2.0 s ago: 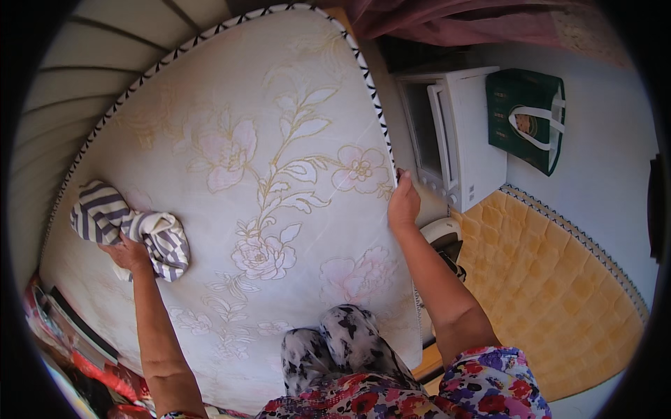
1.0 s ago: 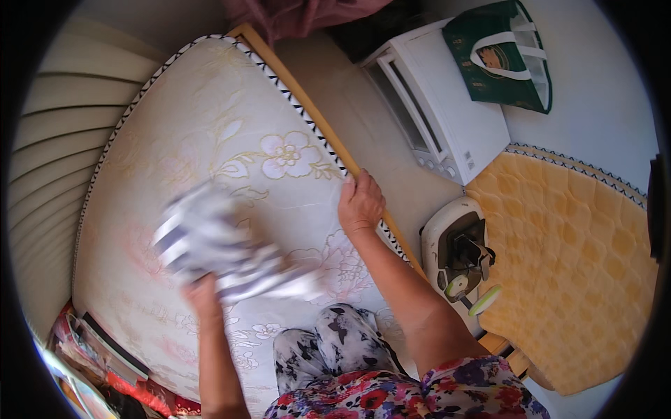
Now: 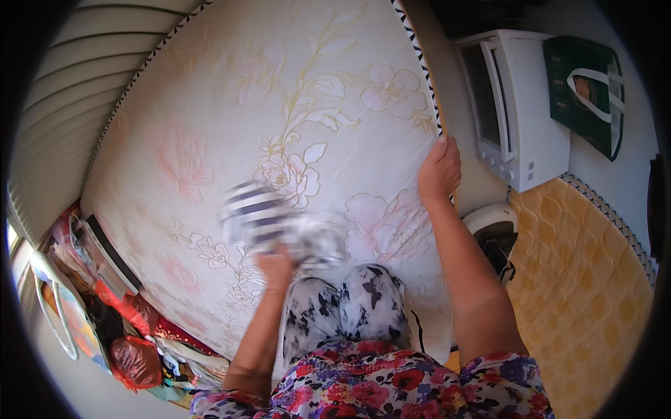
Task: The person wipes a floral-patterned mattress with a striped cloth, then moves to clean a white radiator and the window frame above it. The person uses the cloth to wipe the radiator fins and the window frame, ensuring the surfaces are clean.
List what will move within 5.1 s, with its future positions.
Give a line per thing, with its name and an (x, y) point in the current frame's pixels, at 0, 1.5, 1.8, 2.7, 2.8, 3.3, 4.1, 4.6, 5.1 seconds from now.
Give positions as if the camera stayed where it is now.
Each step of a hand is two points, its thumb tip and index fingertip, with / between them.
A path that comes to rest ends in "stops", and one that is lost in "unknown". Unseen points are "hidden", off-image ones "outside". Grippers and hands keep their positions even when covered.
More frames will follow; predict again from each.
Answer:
purple and white striped cloth: (278, 225) (221, 217) (230, 210) (436, 255) (431, 272) (316, 223) (355, 240) (295, 275) (382, 264)
left hand: (285, 253)/(275, 245) (216, 226)/(210, 217) (219, 210)/(208, 211) (434, 265)/(449, 239) (422, 281)/(432, 257) (312, 241)/(306, 240) (348, 242)/(330, 229) (294, 288)/(279, 275) (375, 271)/(365, 247)
right hand: (440, 138)/(444, 141) (438, 139)/(443, 140) (443, 137)/(445, 141) (438, 305)/(454, 288) (429, 314)/(448, 295) (371, 321)/(378, 291) (376, 315)/(381, 290) (383, 307)/(386, 283) (395, 298)/(396, 275)

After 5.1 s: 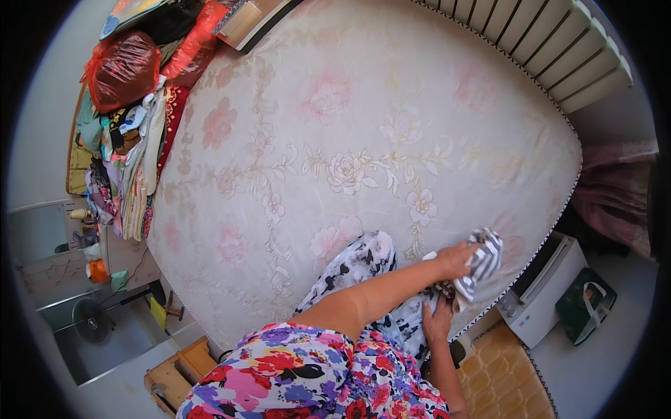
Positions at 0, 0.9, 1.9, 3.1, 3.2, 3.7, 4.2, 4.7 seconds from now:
purple and white striped cloth: (472, 266) (324, 196) (310, 179) (485, 307) (485, 307) (352, 131) (353, 151) (411, 131)
left hand: (465, 266)/(471, 248) (322, 201)/(309, 197) (310, 174)/(300, 166) (480, 303)/(492, 298) (476, 311)/(489, 306) (343, 129)/(346, 116) (336, 150)/(335, 135) (399, 128)/(392, 112)
right hand: (424, 306)/(445, 290) (424, 320)/(448, 307) (416, 319)/(447, 308) (405, 317)/(429, 306) (405, 318)/(428, 307) (435, 309)/(442, 307) (489, 278)/(492, 273) (598, 182)/(601, 173)

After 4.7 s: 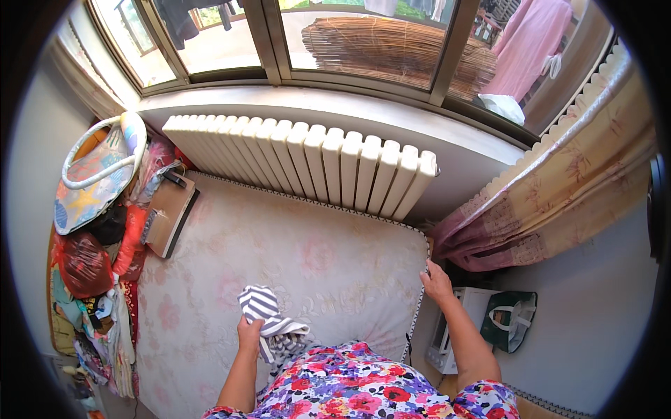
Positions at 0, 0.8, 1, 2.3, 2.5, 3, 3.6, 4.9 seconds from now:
purple and white striped cloth: (269, 319) (289, 122) (285, 123) (337, 142) (285, 138) (305, 138) (317, 138) (273, 139)
left hand: (261, 323)/(257, 312) (299, 139)/(297, 124) (296, 139)/(292, 124) (338, 154)/(343, 142) (290, 139)/(278, 138) (298, 144)/(301, 133) (318, 146)/(324, 144) (279, 147)/(282, 143)
right hand: (422, 275)/(428, 262) (414, 313)/(424, 301) (429, 227)/(441, 215) (428, 164)/(436, 165) (428, 167)/(437, 167) (430, 167)/(440, 168) (433, 169)/(442, 168) (447, 171)/(454, 170)

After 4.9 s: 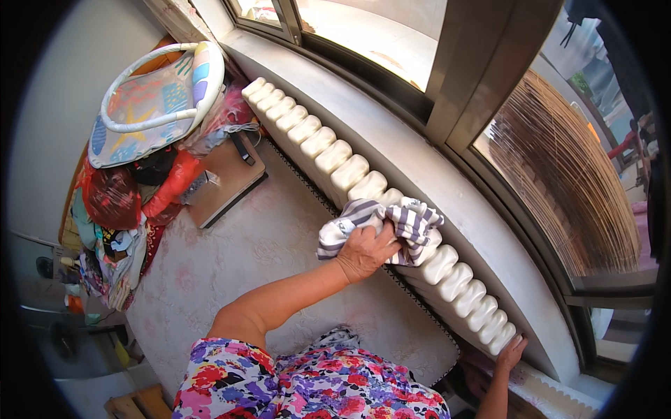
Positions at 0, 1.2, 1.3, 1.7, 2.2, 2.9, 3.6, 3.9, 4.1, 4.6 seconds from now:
purple and white striped cloth: (386, 226) (384, 227) (379, 223) (313, 149) (287, 131) (254, 104) (263, 121) (325, 151) (391, 216) (409, 238)
left hand: (388, 246)/(396, 240) (389, 249)/(403, 234) (379, 239)/(391, 225) (318, 167)/(323, 158) (283, 127)/(283, 123) (256, 90)/(256, 85) (260, 112)/(256, 103) (336, 177)/(346, 165) (382, 248)/(403, 232) (395, 270)/(416, 252)
right hand: (519, 337)/(525, 333) (511, 332)/(518, 337) (509, 334)/(516, 338) (512, 334)/(517, 339) (442, 262)/(457, 246) (443, 261)/(458, 248) (440, 258)/(454, 243) (435, 258)/(451, 240) (432, 255)/(447, 239) (421, 252)/(437, 235)

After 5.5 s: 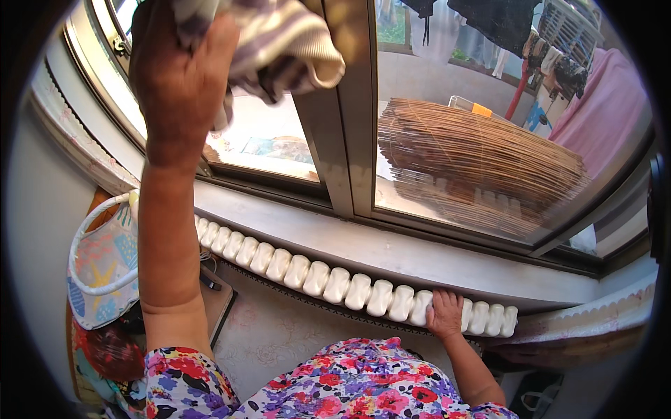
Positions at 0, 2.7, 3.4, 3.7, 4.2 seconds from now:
purple and white striped cloth: (262, 47) (508, 112) (360, 14) (344, 183) (232, 24)
left hand: (218, 18)/(214, 4) (508, 59)/(510, 28) outside (345, 191)/(344, 167) outside

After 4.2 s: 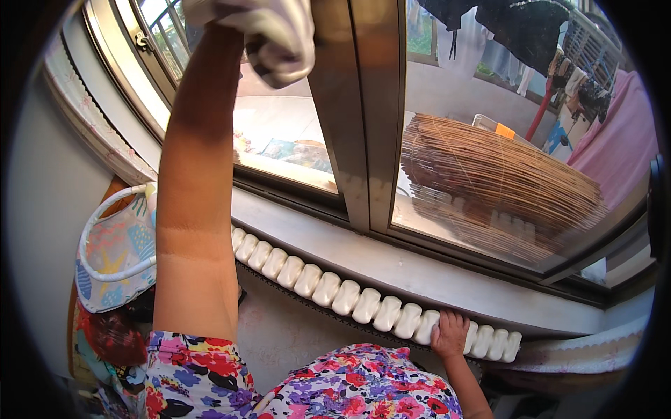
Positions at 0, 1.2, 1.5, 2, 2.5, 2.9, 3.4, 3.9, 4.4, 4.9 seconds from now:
purple and white striped cloth: (267, 29) (430, 48) (443, 98) (497, 201) (519, 93) (571, 244) (449, 262) (448, 272) (437, 272) (426, 270)
left hand: outside (458, 95)/(489, 87) (429, 117)/(445, 106) (511, 238)/(520, 230) (483, 39)/(511, 16) (560, 247)/(566, 248) (436, 265)/(451, 259) (435, 273)/(450, 268) (424, 268)/(432, 262) (418, 270)/(422, 262)
right hand: (435, 329)/(443, 310) (432, 329)/(441, 312) (432, 327)/(442, 311) (431, 327)/(440, 311) (431, 325)/(442, 312) (426, 327)/(437, 311) (428, 326)/(438, 311) (431, 329)/(440, 314) (419, 323)/(431, 311) (419, 339)/(434, 318)

